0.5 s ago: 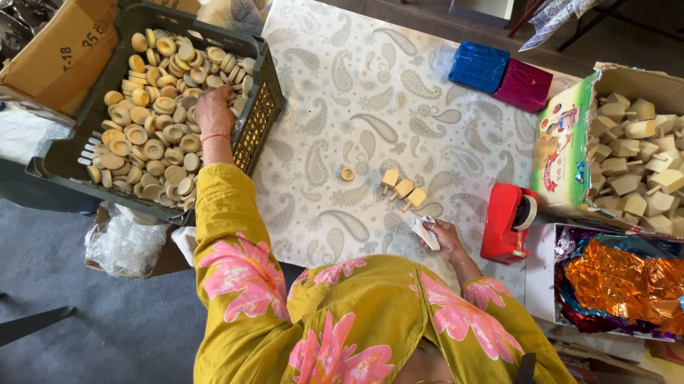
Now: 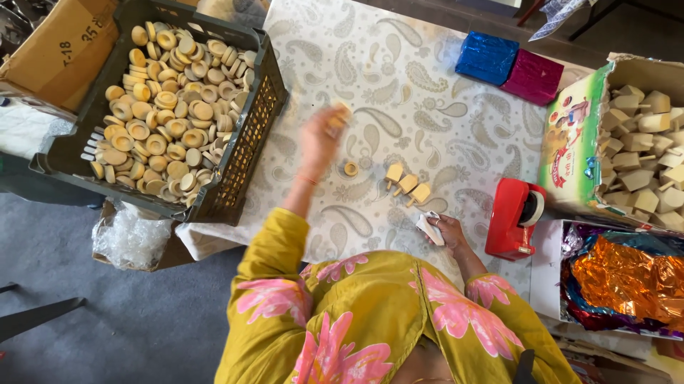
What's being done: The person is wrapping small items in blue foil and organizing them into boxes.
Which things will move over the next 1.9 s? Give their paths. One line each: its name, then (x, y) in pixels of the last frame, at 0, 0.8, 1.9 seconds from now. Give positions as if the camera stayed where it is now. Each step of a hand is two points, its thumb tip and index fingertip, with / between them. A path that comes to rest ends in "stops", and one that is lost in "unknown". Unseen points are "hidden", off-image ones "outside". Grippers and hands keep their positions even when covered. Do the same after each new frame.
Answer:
round wooden disc: (340, 113) (379, 177) (411, 178)
white glue bottle: (430, 227) (423, 213) (425, 197)
left hand: (341, 126)/(340, 109) (376, 177)/(374, 170) (409, 186)/(414, 171)
right hand: (429, 218)/(423, 218) (429, 202)/(430, 195) (423, 185)/(416, 184)

